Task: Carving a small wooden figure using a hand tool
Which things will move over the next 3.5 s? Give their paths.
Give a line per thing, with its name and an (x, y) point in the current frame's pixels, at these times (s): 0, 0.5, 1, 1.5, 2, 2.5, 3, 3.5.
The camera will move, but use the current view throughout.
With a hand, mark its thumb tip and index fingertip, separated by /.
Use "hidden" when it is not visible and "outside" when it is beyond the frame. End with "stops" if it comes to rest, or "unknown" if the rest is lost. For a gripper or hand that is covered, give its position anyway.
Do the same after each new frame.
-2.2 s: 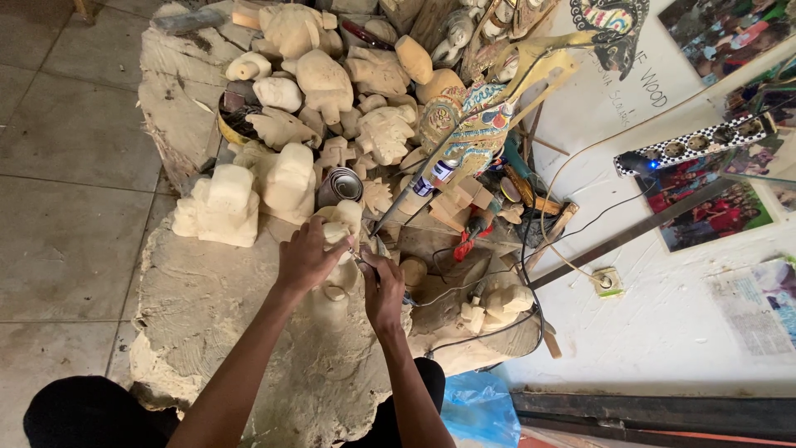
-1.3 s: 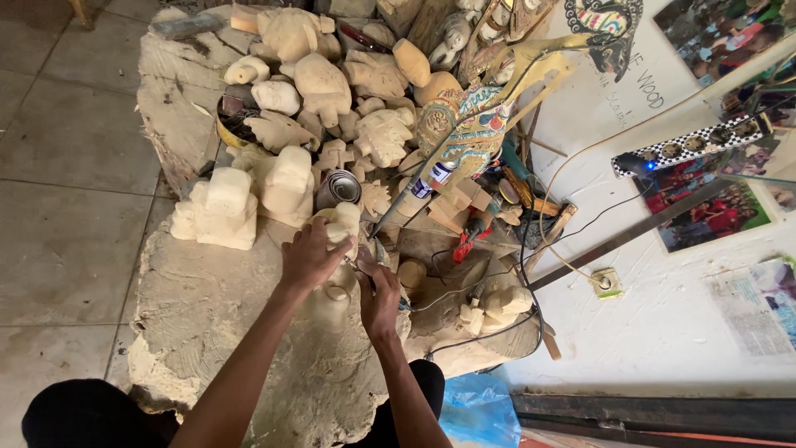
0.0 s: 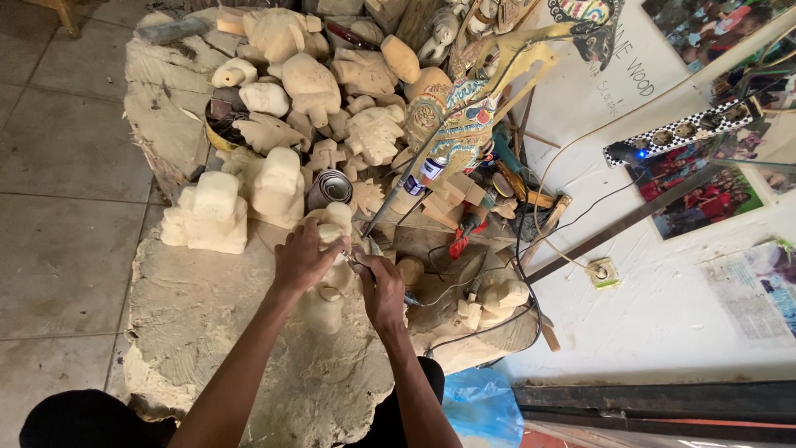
right hand: (355, 263)/(356, 258) (355, 264)/(356, 259) (351, 273)/(351, 269) (343, 275)/(345, 272) (355, 264)/(355, 261) (352, 265)/(350, 263) (355, 261)/(356, 255) (352, 266)/(353, 261)

